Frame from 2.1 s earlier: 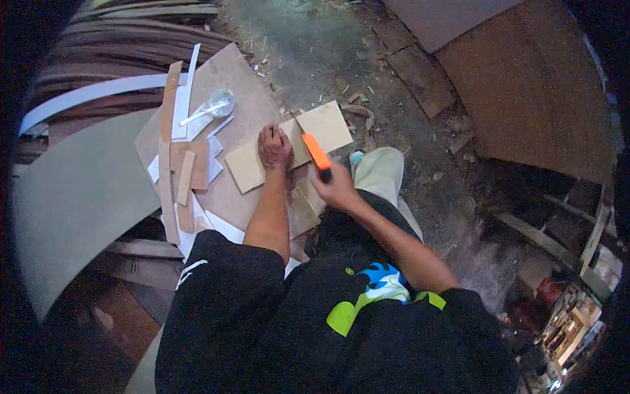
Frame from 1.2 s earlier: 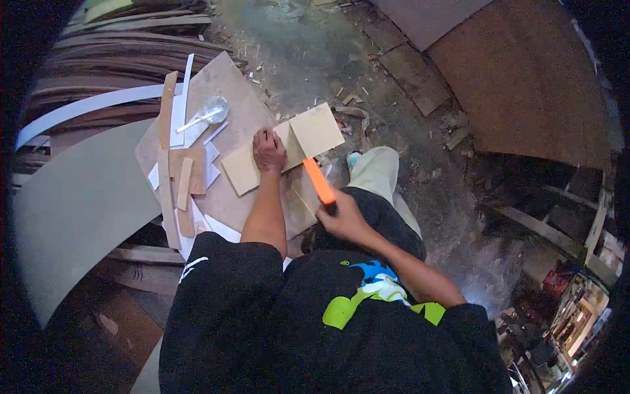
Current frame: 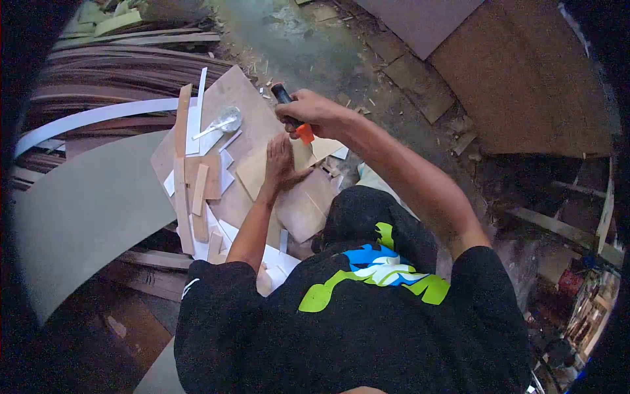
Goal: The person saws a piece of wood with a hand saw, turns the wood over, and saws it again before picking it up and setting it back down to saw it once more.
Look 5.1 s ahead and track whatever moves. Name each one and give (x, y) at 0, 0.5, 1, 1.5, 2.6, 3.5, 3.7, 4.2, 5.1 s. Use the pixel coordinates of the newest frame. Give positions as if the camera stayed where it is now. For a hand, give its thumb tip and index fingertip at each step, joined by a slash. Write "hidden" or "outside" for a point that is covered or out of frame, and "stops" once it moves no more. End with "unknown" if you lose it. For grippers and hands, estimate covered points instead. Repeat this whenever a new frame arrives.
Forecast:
left hand: (310, 170)/(286, 136) (307, 162)/(281, 132) (305, 161)/(281, 131) (307, 161)/(280, 131) (301, 155)/(282, 126) (295, 161)/(284, 131) (301, 158)/(283, 125) (306, 166)/(285, 132) (303, 163)/(283, 129)
right hand: (276, 116)/(283, 117) (302, 154)/(303, 147) (310, 166)/(310, 156) (311, 156)/(313, 149) (309, 154)/(312, 148) (298, 149)/(299, 144) (316, 165)/(318, 155) (299, 154)/(301, 149) (318, 175)/(319, 165)

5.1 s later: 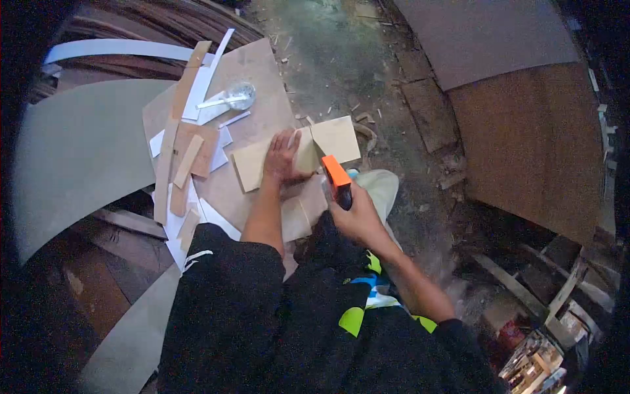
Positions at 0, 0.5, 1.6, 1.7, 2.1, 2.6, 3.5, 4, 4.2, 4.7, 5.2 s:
hand saw with orange and black handle: (331, 164) (327, 155) (338, 168) (322, 151) (321, 150) (322, 152) (337, 171) (326, 153) (334, 170) (337, 171) (325, 153)
right hand: (330, 203)/(333, 191) (325, 183)/(327, 176) (337, 206)/(336, 196) (319, 175)/(320, 167) (318, 170)/(321, 162) (316, 174)/(319, 168) (329, 203)/(333, 195) (322, 174)/(326, 168) (330, 197)/(335, 188) (331, 196)/(337, 188) (324, 187)/(327, 178)

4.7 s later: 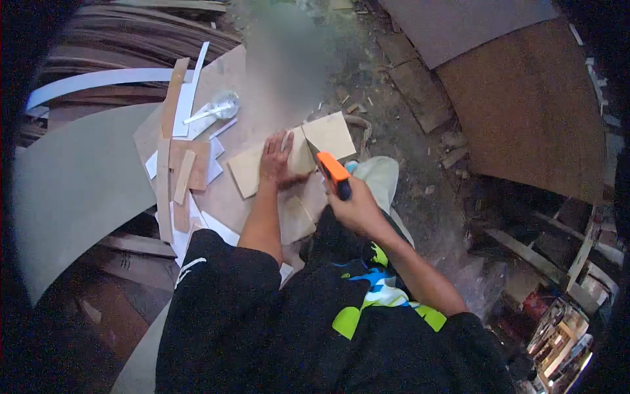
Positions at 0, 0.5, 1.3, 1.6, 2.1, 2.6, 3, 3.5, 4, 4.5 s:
hand saw with orange and black handle: (327, 162) (314, 146) (305, 138) (320, 145) (308, 144) (349, 180) (387, 251) (524, 254) (492, 212) (437, 234)
pale rectangular wooden board: (296, 152) (296, 154) (294, 154) (294, 152) (294, 152) (296, 153) (296, 153) (297, 157) (309, 143) (337, 172)
left hand: (304, 172)/(291, 131) (305, 171)/(291, 133) (291, 157)/(288, 130) (300, 165)/(288, 129) (298, 164)/(289, 129) (306, 172)/(290, 132) (305, 169)/(290, 133) (311, 173)/(292, 138) (294, 135)/(312, 126) (306, 146)/(360, 147)
right hand: (325, 188)/(330, 179) (317, 180)/(319, 171) (300, 161)/(308, 154) (319, 171)/(323, 162) (304, 167)/(306, 155) (357, 233)/(354, 210) (382, 309)/(384, 272) (565, 314)/(571, 271) (484, 211)/(488, 209) (449, 224)/(446, 227)

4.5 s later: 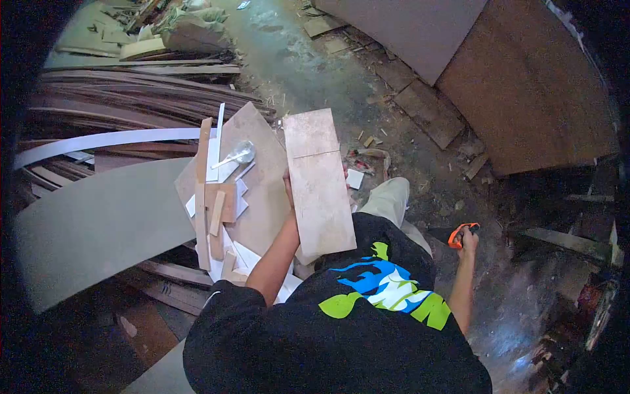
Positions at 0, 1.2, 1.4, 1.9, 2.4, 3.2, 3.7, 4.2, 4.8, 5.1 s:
hand saw with orange and black handle: (455, 237) (453, 207) (439, 179) (360, 162) (302, 194) (284, 178) (268, 155) (264, 153) (273, 153) (273, 154)
pale rectangular wooden board: (319, 182) (296, 181) (294, 183) (295, 182) (297, 184) (295, 182) (298, 185) (291, 185) (302, 184) (300, 183)
left hand: (290, 165)/(336, 159) (308, 200)/(290, 169) (306, 195)/(284, 165) (306, 197)/(286, 164) (294, 180)/(284, 165) stops
right hand: (465, 225)/(463, 228) (450, 211)/(453, 211) (438, 192)/(441, 191) (366, 200)/(369, 191) (317, 240)/(315, 225) (293, 213)/(291, 201) (241, 145)/(248, 144) (264, 174)/(267, 167) (277, 177)/(278, 167) (278, 178)/(279, 168)

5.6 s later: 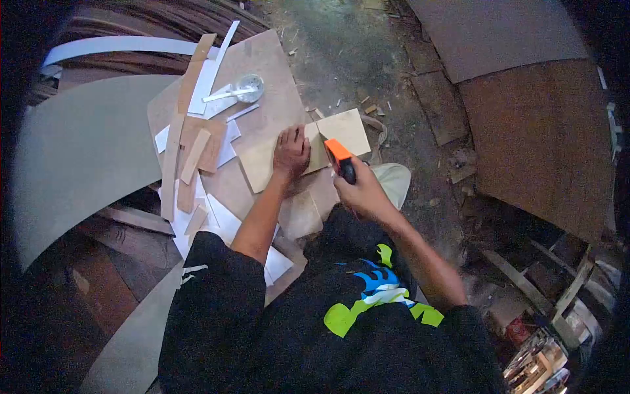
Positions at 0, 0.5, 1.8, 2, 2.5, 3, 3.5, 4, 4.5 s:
right hand: (337, 179)/(338, 170) (332, 185)/(332, 170) (328, 172)/(330, 161) (330, 173)/(334, 162) (325, 167)/(326, 154) (330, 178)/(333, 162) (336, 181)/(338, 169) (325, 165)/(324, 155) (336, 198)/(338, 183)

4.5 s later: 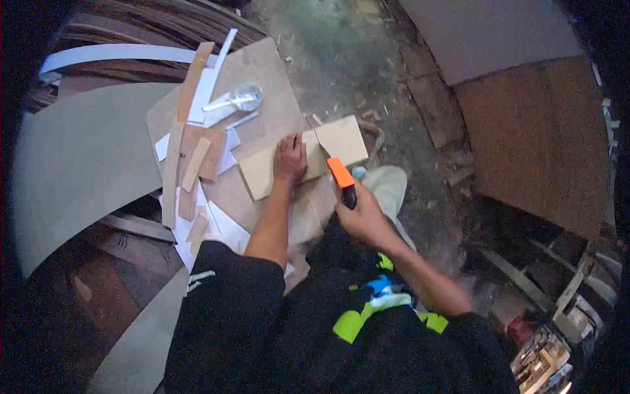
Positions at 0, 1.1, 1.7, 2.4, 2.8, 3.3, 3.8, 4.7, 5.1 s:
hand saw with orange and black handle: (336, 165) (346, 176) (341, 184) (328, 157) (338, 170) (343, 177) (339, 181) (355, 190) (345, 180)
right hand: (335, 205)/(337, 190) (347, 219)/(347, 206) (343, 223)/(344, 207) (328, 182)/(330, 167) (340, 206)/(341, 190) (346, 215)/(347, 198) (341, 218)/(341, 203) (356, 230)/(356, 213) (348, 217)/(349, 205)

